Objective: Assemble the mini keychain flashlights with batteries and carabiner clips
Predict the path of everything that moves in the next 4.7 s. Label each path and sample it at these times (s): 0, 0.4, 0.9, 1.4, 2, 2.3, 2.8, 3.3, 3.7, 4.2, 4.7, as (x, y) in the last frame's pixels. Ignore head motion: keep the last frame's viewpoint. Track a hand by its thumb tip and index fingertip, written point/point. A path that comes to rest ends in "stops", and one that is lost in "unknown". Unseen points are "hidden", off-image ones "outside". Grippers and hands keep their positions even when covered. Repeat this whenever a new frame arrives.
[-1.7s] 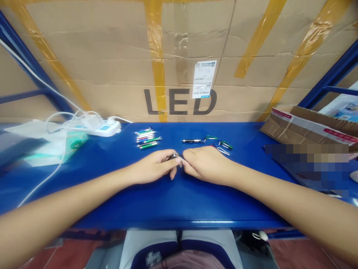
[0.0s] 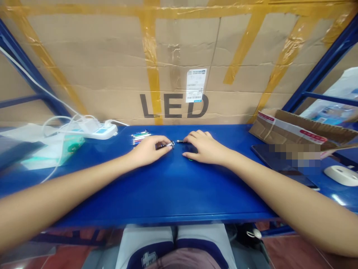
black mini flashlight: (163, 146) (186, 132) (183, 138) (178, 135) stops
black carabiner clip: (173, 145) (194, 133) (195, 138) (189, 135) stops
green mini flashlight: (144, 148) (144, 148) (144, 148) (144, 148) (146, 146) (150, 144) (161, 154) (164, 154) (166, 156) (168, 159) (164, 160)
green carabiner clip: (203, 139) (203, 139) (203, 138) (201, 137) (187, 147) (184, 148) (175, 156) (175, 157) (177, 152) (177, 150) (177, 149)
left hand: (174, 147)/(173, 146) (193, 133)/(194, 132) (187, 141)/(188, 139) (160, 135)/(157, 137) (154, 149)/(151, 146) (160, 145)/(158, 145) (176, 158)/(170, 163) (176, 155)/(169, 163) (176, 154)/(173, 166) (180, 153)/(174, 165) (176, 147)/(174, 157)
right hand: (183, 154)/(183, 143) (208, 135)/(207, 135) (204, 141)/(204, 140) (203, 138)/(200, 139) (189, 147)/(186, 150) (185, 149)/(181, 146) (177, 156)/(172, 153) (176, 163)/(183, 165) (179, 155)/(185, 158) stops

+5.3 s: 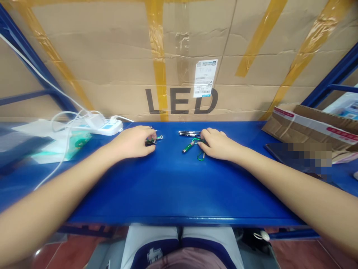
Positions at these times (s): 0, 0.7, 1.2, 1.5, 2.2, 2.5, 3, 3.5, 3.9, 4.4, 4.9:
green mini flashlight: (188, 148) (188, 139) stops
black mini flashlight: (150, 143) (151, 143) (157, 146) (169, 148) (168, 154) (165, 147) (167, 147) (169, 152) (169, 153) (170, 154) (174, 162)
green carabiner clip: (201, 157) (201, 157) (200, 157) (189, 151) (181, 153) stops
black carabiner clip: hidden hidden hidden hidden hidden (216, 140) (195, 153) (196, 152) (188, 149) (184, 152) (185, 148)
left hand: (153, 145)/(154, 142) (148, 144)/(147, 144) (156, 148)/(155, 147) (173, 153)/(171, 152) (177, 156)/(170, 160) (172, 150)/(171, 147) (176, 148)/(177, 151) (176, 154)/(180, 155) (179, 155)/(180, 154) (177, 156)/(179, 156) (176, 160)/(179, 159)
right hand: (199, 142)/(202, 141) (194, 140)/(190, 139) (206, 158)/(202, 155) (191, 151)/(193, 151) (209, 147)/(205, 146) (226, 146)/(227, 149) (197, 156)/(202, 160) (199, 155)/(201, 154) (195, 150)/(190, 147) (185, 153)/(187, 154) (184, 153)/(196, 169)

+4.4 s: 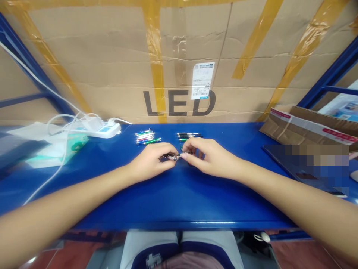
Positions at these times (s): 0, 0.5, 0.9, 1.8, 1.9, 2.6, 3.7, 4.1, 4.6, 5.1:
black mini flashlight: (168, 158) (171, 166) (171, 170) hidden hidden (172, 169) (169, 149) (177, 142) (188, 145) (187, 146)
black carabiner clip: (182, 155) (183, 151) (184, 151) (185, 152) (185, 151) (184, 149) (183, 146) (191, 140) (201, 143) (201, 144)
left hand: (175, 158)/(177, 159) (174, 163)/(177, 162) (177, 165)/(177, 166) (182, 154)/(180, 160) (183, 155)/(182, 161) (188, 157)/(181, 166) (181, 145)/(178, 154) (171, 144)/(172, 138) (169, 149)/(172, 150) (150, 147)/(151, 143)
right hand: (183, 155)/(186, 157) (182, 156)/(194, 171) (183, 161)/(190, 169) (186, 153)/(191, 154) (186, 153)/(191, 155) (185, 155)/(189, 156) (187, 147)/(191, 155) (195, 138)/(198, 146) (207, 141)/(210, 145) (214, 142)/(214, 145)

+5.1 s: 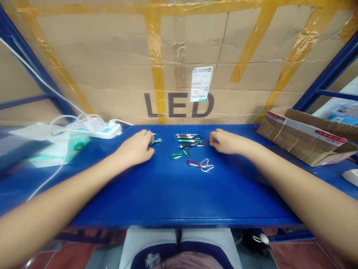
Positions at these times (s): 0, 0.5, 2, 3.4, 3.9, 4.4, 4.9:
green mini flashlight: (155, 142) (156, 143) (171, 148) hidden (174, 168) (177, 145) (185, 145)
blue carabiner clip: hidden hidden (184, 149) (182, 151) (182, 150) (190, 144) (198, 143)
left hand: (150, 147)/(151, 143) (156, 144)/(155, 143) (176, 149)/(173, 154) (186, 156)/(179, 164) (185, 155)/(180, 164) (175, 147)/(174, 145) (174, 154)/(180, 154)
right hand: (212, 143)/(212, 145) (194, 144)/(191, 143) (184, 153)/(190, 156) (184, 155)/(188, 155) (185, 155)/(188, 156) (192, 145)/(193, 151) (198, 144)/(199, 142)

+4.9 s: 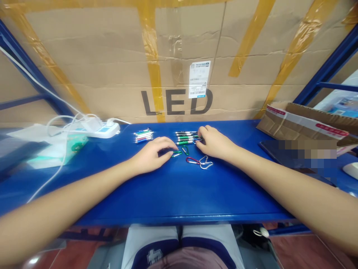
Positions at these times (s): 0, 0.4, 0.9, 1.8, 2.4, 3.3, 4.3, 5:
green carabiner clip: (185, 150) (184, 150) (186, 145) (188, 141) (194, 134) (179, 150) (179, 152) (181, 145)
green mini flashlight: hidden hidden hidden (143, 131) (143, 133) hidden (167, 146) (170, 156)
left hand: (173, 152)/(179, 152) (153, 142)/(153, 138) (149, 141)/(146, 142) (144, 133)/(141, 135) (143, 133)/(137, 138) (172, 136)/(167, 147) (179, 151)/(172, 159) (180, 147)/(177, 160)
right hand: (197, 141)/(198, 139) (188, 151)/(188, 152) (187, 145)/(188, 147) (191, 145)/(188, 146) (190, 136)/(196, 133) (180, 152)/(178, 156) (179, 158)/(186, 161) (185, 145)/(189, 149)

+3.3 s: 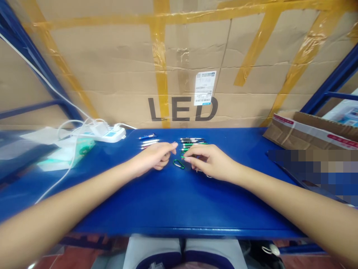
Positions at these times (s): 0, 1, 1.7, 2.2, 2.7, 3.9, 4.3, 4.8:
green carabiner clip: (185, 157) (185, 160) (187, 152) (186, 152) (187, 150) (204, 147) (200, 153) hidden
green mini flashlight: (186, 149) (186, 149) hidden hidden hidden (213, 133) (203, 141) (184, 153)
blue carabiner clip: hidden (203, 149) hidden hidden hidden (216, 120) (208, 132) (195, 153)
green mini flashlight: hidden (173, 153) (176, 163) (178, 171) (176, 163) (189, 146) (189, 147) hidden
left hand: (178, 142)/(173, 154) (185, 158)/(178, 166) (187, 154)/(183, 167) (189, 158)/(185, 170) (186, 150)/(182, 162) (195, 148)/(195, 146) (193, 151)/(192, 142) (188, 154)/(184, 162)
right hand: (186, 159)/(184, 163) (185, 166)/(191, 169) (191, 152)/(194, 156) (190, 154)/(193, 158) (190, 154)/(194, 157) (217, 118)/(219, 122) (203, 130)/(207, 134) (189, 160)/(189, 151)

